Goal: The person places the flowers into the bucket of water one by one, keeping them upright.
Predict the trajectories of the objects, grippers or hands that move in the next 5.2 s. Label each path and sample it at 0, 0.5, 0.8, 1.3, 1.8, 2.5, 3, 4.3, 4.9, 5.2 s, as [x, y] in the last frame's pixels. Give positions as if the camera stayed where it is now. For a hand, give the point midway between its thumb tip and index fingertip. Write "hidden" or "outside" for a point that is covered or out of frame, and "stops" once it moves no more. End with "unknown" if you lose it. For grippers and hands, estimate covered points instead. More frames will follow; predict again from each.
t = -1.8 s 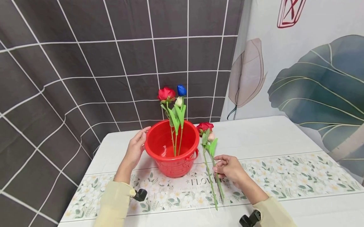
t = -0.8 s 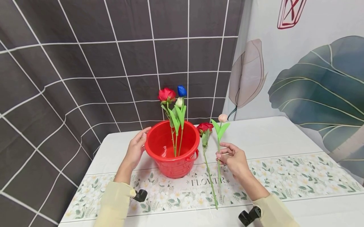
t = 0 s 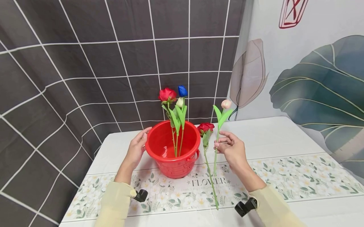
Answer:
pale pink tulip: [218, 131] [216, 125] [213, 121] [210, 113] [211, 108] [203, 105] [195, 110] hidden hidden hidden
right hand: [220, 138] [216, 132] [214, 128] [209, 121] [210, 115] [203, 113] [195, 118] [188, 129] [196, 123] [193, 124]

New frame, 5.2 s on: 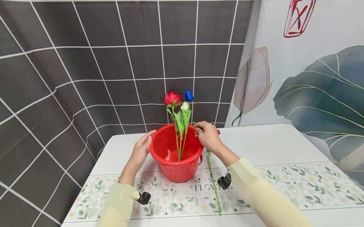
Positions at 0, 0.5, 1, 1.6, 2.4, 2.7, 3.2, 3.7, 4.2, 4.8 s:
pale pink tulip: hidden [195, 126] [189, 129] [187, 130] [192, 132] [192, 131] [192, 125] [190, 132] stops
right hand: [197, 128] [187, 140] [182, 153] [181, 160] [179, 160] [178, 151] [185, 135] [204, 125] [215, 133] [218, 151]

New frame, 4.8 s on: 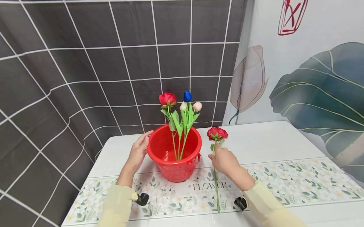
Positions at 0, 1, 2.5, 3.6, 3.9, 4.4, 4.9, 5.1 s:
red rose with long stem: [215, 168] [214, 166] [215, 160] [213, 141] [212, 131] [209, 121] [204, 113] [203, 110]
right hand: [216, 150] [218, 171] [217, 161] [215, 144] [213, 137] [209, 131] [204, 123] [203, 120]

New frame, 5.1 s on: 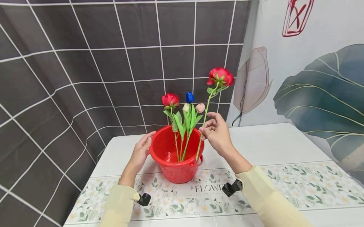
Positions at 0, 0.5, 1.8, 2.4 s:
red rose with long stem: [206, 111] [206, 102] [191, 107] [177, 121]
right hand: [206, 121] [203, 117] [190, 126] [183, 142]

